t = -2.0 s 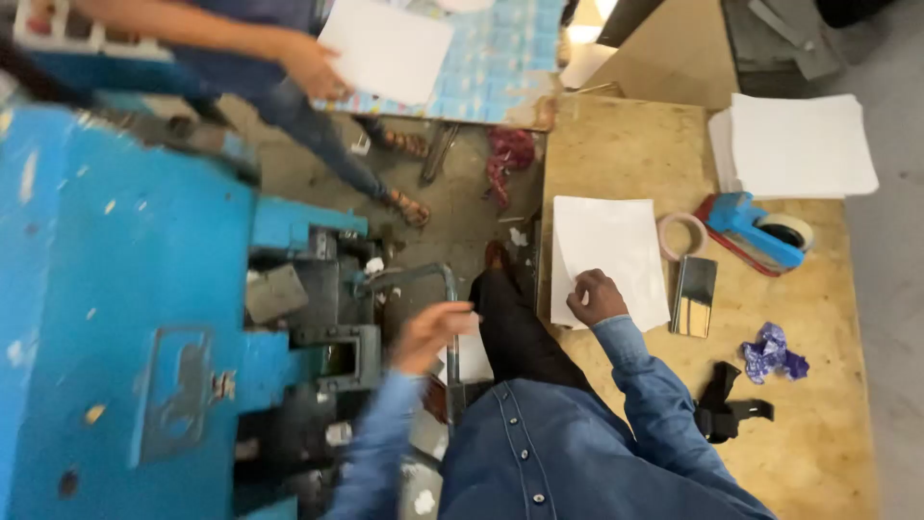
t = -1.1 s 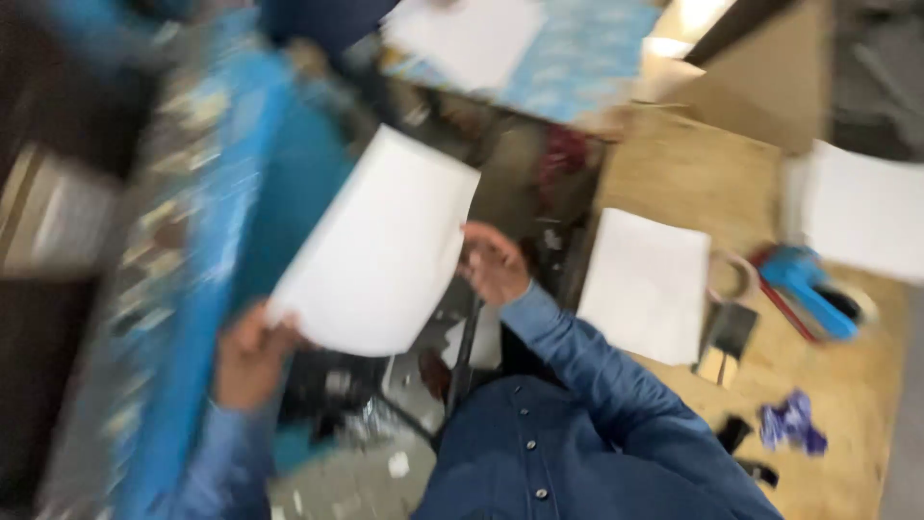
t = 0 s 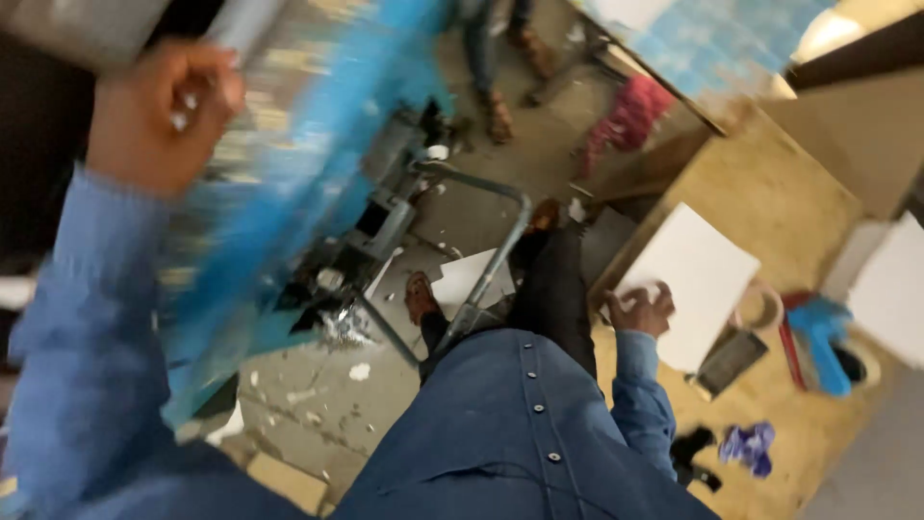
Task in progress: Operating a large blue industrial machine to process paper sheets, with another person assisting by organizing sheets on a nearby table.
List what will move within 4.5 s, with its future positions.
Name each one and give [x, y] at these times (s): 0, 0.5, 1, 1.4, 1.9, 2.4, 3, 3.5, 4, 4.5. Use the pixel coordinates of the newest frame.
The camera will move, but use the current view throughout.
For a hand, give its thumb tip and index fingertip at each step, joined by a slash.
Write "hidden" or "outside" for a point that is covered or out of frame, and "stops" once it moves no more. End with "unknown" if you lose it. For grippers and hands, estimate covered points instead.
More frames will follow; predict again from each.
white paper sheet: [687, 282] [690, 290] [600, 243] [375, 93] [312, 138] hidden hidden hidden outside outside
white paper sheet: hidden hidden [690, 268] [690, 268] [690, 268] [698, 292] [682, 287] [510, 156] [332, 159] [231, 160]
left hand: [235, 92]/[231, 70] [612, 314]/[617, 306] [534, 248]/[540, 242] [222, 103]/[210, 96] [229, 175]/[225, 176] [353, 129]/[349, 134] [613, 294]/[618, 286] [381, 200]/[381, 193] [264, 170]/[255, 167] [189, 96]/[166, 71]
right hand: [606, 296]/[626, 299] [632, 307]/[635, 305] [632, 241]/[626, 222] [489, 117]/[480, 70] [606, 229]/[604, 214] [615, 304]/[632, 307] [670, 309]/[679, 305] [591, 217]/[582, 182] [597, 222]/[583, 204] [622, 289]/[645, 290]

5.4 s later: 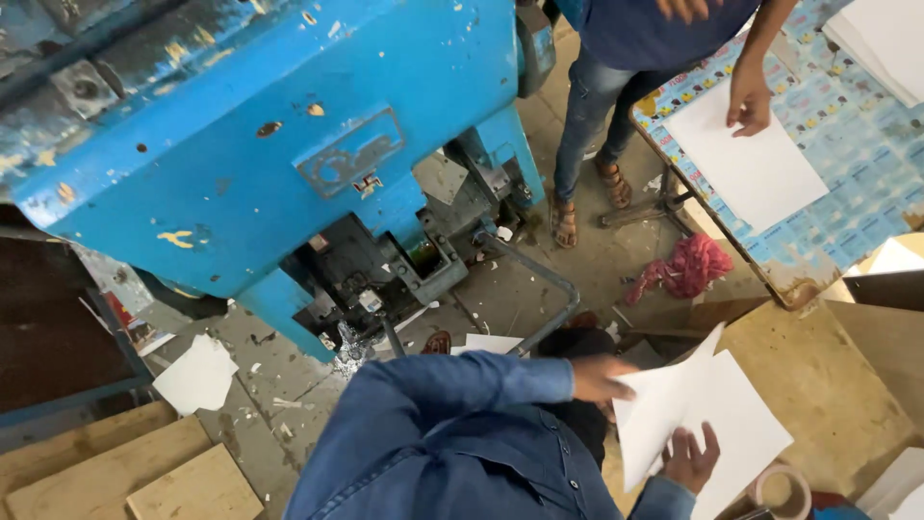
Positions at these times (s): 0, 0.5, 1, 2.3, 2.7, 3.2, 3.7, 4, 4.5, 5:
white paper sheet: [661, 404] [512, 133] [415, 157] hidden hidden [710, 112] stops
white paper sheet: [736, 430] [736, 430] [736, 430] [675, 404] [573, 252] [406, 156] [347, 105] hidden hidden hidden
white paper sheet: hidden hidden hidden hidden [666, 388] [666, 388] [699, 404] [709, 404] [690, 391] [499, 126]
left hand: [634, 396]/[644, 390] [389, 130]/[390, 110] [338, 156]/[332, 157] [627, 400]/[643, 393] [485, 252]/[495, 244] [345, 162]/[341, 159] [364, 66]/[353, 43] [592, 294]/[604, 298] [644, 389]/[659, 380] [400, 145]/[406, 139]
right hand: [683, 432]/[706, 427] [572, 223]/[583, 174] [577, 281]/[576, 257] [694, 434]/[717, 431] [599, 303]/[617, 285] [517, 235]/[516, 206] [625, 391]/[649, 397] [648, 395]/[659, 403] [715, 432]/[732, 427] [584, 215]/[583, 190]

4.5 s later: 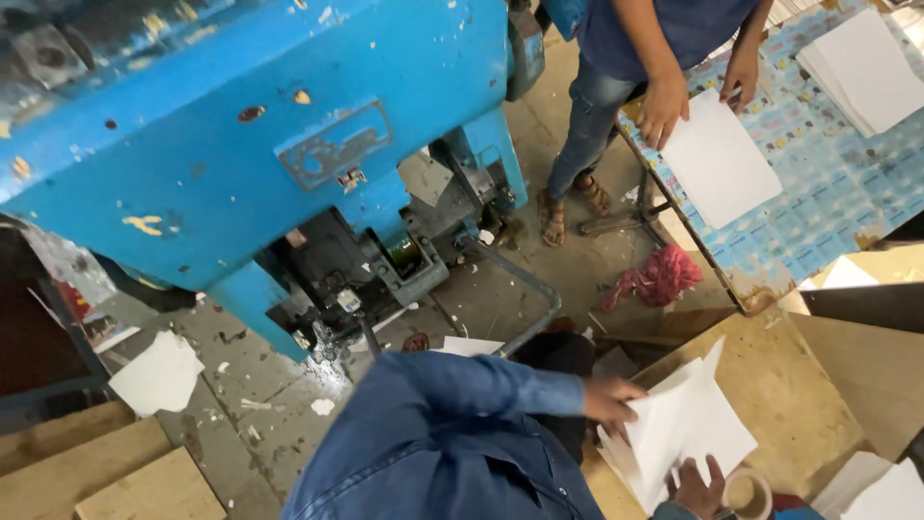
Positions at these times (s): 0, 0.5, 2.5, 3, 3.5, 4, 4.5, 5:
white paper sheet: [673, 419] [528, 166] [519, 171] [398, 127] [383, 127] hidden hidden hidden
white paper sheet: hidden [642, 377] [642, 377] [642, 377] [642, 377] [683, 426] [673, 418] [558, 271]
left hand: [630, 416]/[645, 407] [417, 167]/[422, 161] [489, 48]/[488, 41] [336, 86]/[331, 87] [307, 122]/[291, 112] [520, 282]/[530, 274] [628, 429]/[630, 420] [480, 264]/[489, 254]
right hand: [693, 459]/[708, 454] [593, 250]/[591, 225] unknown

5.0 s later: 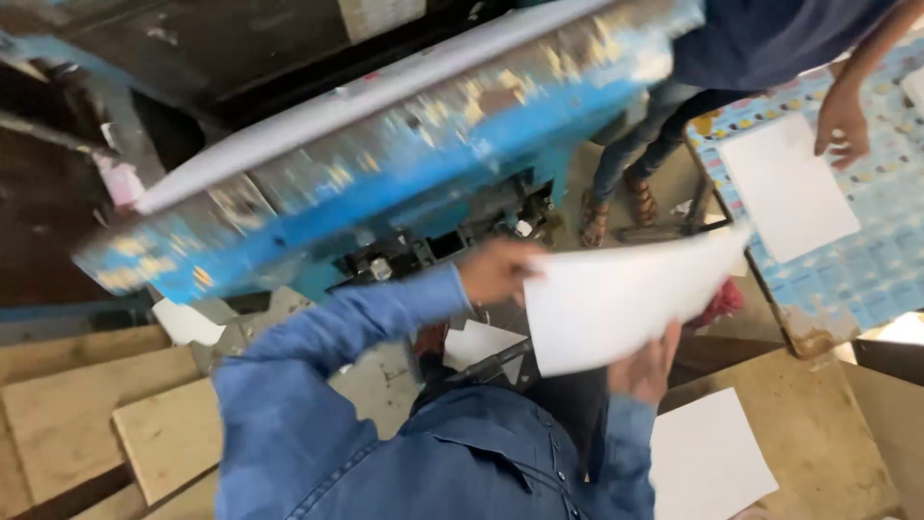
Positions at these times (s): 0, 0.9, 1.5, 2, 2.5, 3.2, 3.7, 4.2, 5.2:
white paper sheet: [628, 300] [432, 112] hidden hidden hidden [781, 153] [781, 153] [781, 153] hidden
white paper sheet: [710, 456] [699, 438] [714, 436] [682, 372] [515, 78] [423, 108] hidden hidden [769, 135]
white paper sheet: hidden hidden hidden [704, 420] [704, 420] [691, 431] [705, 418] [716, 419] [450, 136]
left hand: [541, 280]/[550, 270] [396, 86]/[378, 61] [660, 434]/[652, 438] [599, 347]/[607, 343] [403, 53]/[404, 50] [378, 79]/[358, 50] [633, 350]/[635, 363] [646, 414]/[660, 411] [379, 131]/[372, 126]
right hand: [652, 351]/[671, 316] [635, 402]/[659, 413] [672, 446]/[680, 450] [685, 412]/[695, 399] [539, 165]/[562, 121] [625, 392]/[659, 397] [646, 410]/[659, 417] [691, 453]/[704, 448] [608, 281]/[608, 258]

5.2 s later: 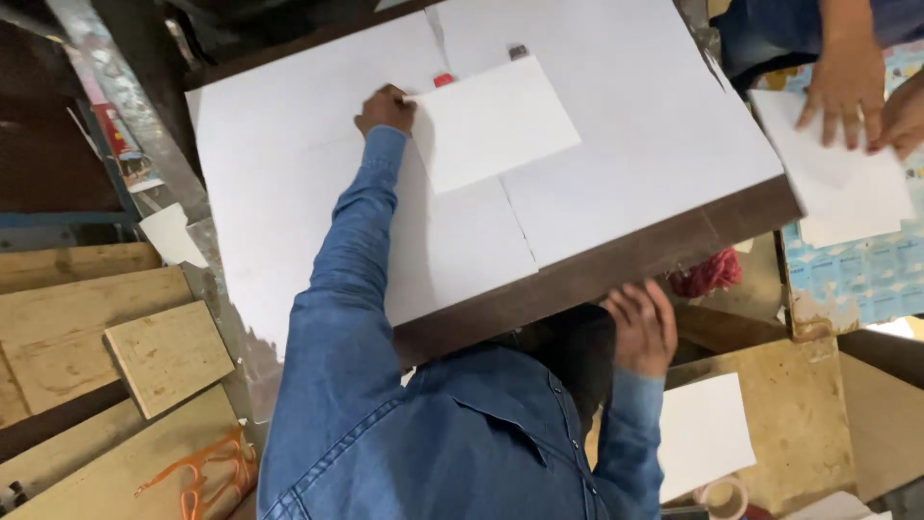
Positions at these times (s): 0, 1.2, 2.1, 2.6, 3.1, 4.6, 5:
white paper sheet: [494, 124] hidden hidden [867, 183] [867, 183] hidden hidden
white paper sheet: [703, 433] [720, 442] [530, 82] [477, 67] hidden [824, 178] [824, 178]
white paper sheet: hidden hidden [708, 405] [694, 426] [702, 435] [478, 89] hidden
white paper sheet: hidden hidden hidden hidden hidden [667, 399] [679, 423]
left hand: [414, 106]/[406, 100] [676, 435]/[691, 427] [441, 64]/[434, 56] [425, 27]/outside [652, 342]/[658, 360] [398, 68]/[388, 63] [504, 56]/[502, 20]

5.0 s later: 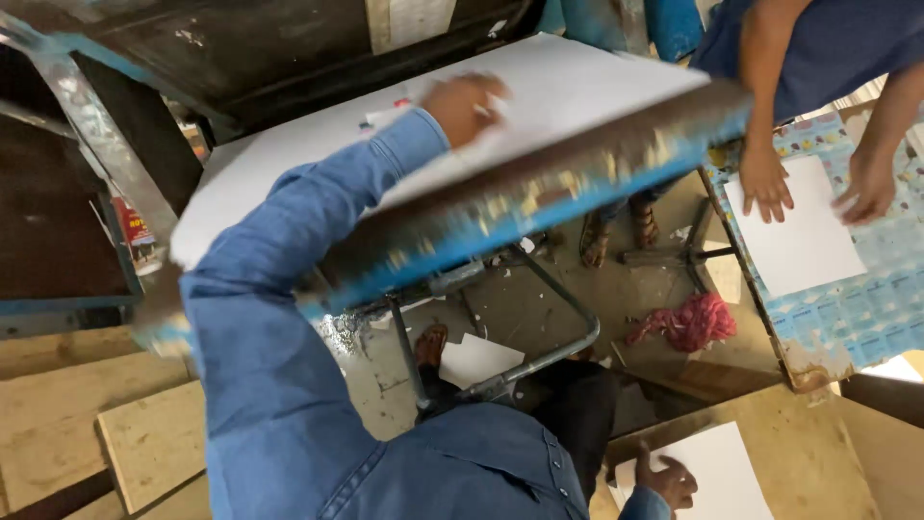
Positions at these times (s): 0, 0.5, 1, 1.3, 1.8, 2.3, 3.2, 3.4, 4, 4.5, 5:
white paper sheet: [703, 474] [717, 483] [678, 415] [632, 199] [469, 160] hidden hidden hidden [767, 194] stops
white paper sheet: hidden hidden [725, 496] [725, 496] [725, 496] [694, 471] [666, 432] [609, 296] [465, 141] [431, 102] hidden
white paper sheet: hidden hidden hidden hidden hidden hidden [700, 466] [700, 466] [700, 466] [692, 441] [693, 467]
left hand: [503, 133]/[499, 105] [663, 470]/[655, 472] [613, 401]/[624, 396] [502, 168]/[515, 156] [397, 138]/[391, 134] [480, 157]/[488, 140] [604, 408]/[616, 403] [530, 270]/[533, 267] [397, 124]/[390, 116] [413, 88]/[408, 70] [608, 422]/[617, 422]
right hand: [640, 445]/[663, 459] [674, 461]/[683, 466] [689, 459]/[715, 452] [652, 293]/[656, 253] [584, 278]/[626, 246] [622, 428]/[651, 433] [667, 462]/[691, 463] [619, 350]/[640, 334] [592, 256]/[594, 230] [617, 404]/[637, 418] [630, 438]/[639, 448]

